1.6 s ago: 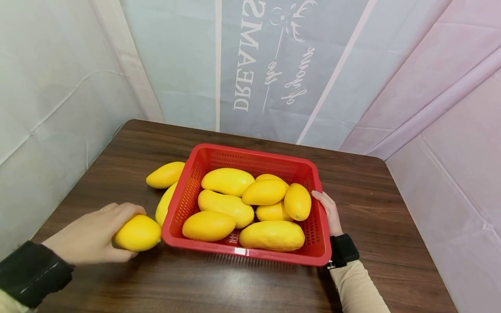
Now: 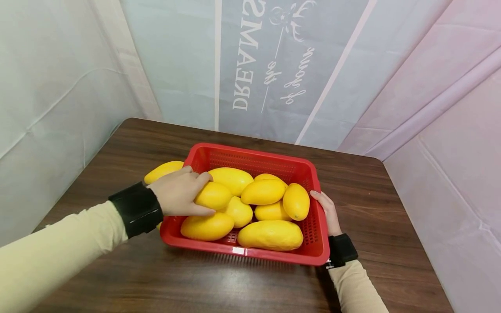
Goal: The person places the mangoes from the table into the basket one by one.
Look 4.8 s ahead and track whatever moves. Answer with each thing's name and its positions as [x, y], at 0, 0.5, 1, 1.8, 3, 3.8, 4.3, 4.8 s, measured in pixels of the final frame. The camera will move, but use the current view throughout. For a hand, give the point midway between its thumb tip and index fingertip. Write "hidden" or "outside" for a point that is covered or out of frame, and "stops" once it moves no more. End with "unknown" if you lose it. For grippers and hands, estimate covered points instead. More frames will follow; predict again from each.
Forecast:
small yellow mango: [210, 196] [213, 196] [214, 194] [205, 185] stops
left hand: [214, 200] [216, 199] [217, 200] [204, 187] [173, 169] [171, 170] [170, 171] [165, 162]

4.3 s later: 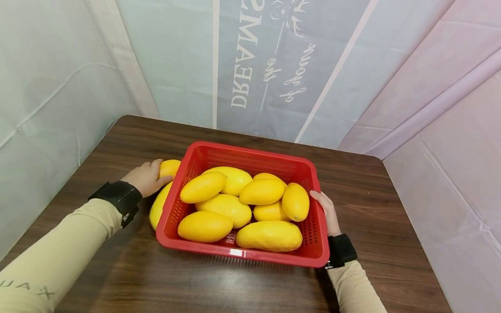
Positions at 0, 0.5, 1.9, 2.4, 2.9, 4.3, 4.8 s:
small yellow mango: [168, 170] [165, 161] [193, 144] [210, 155] [214, 160] stops
left hand: [166, 170] [161, 161] [191, 143] [210, 151] [214, 157] [212, 156] [181, 157]

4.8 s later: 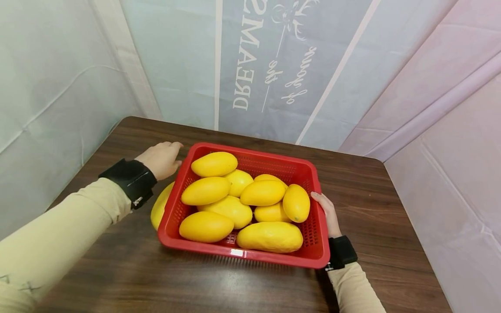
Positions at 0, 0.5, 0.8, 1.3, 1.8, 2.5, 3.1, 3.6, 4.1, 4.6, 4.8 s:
large yellow mango: [160, 207] [160, 207] [160, 207] [161, 207] [161, 207] [158, 192] [155, 169] [174, 157] [212, 176] [230, 196] [238, 203]
left hand: [183, 158] [171, 181] [173, 189] [175, 197] [178, 196] [170, 182] [158, 160] [178, 145] [217, 167] [238, 188] [245, 198]

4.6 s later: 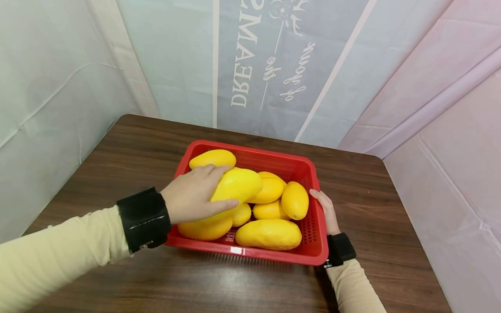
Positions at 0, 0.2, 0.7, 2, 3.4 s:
large yellow mango: [228, 194] [236, 201] [250, 213] [257, 223] [257, 224]
left hand: [236, 186] [243, 195] [258, 206] [268, 207] unknown

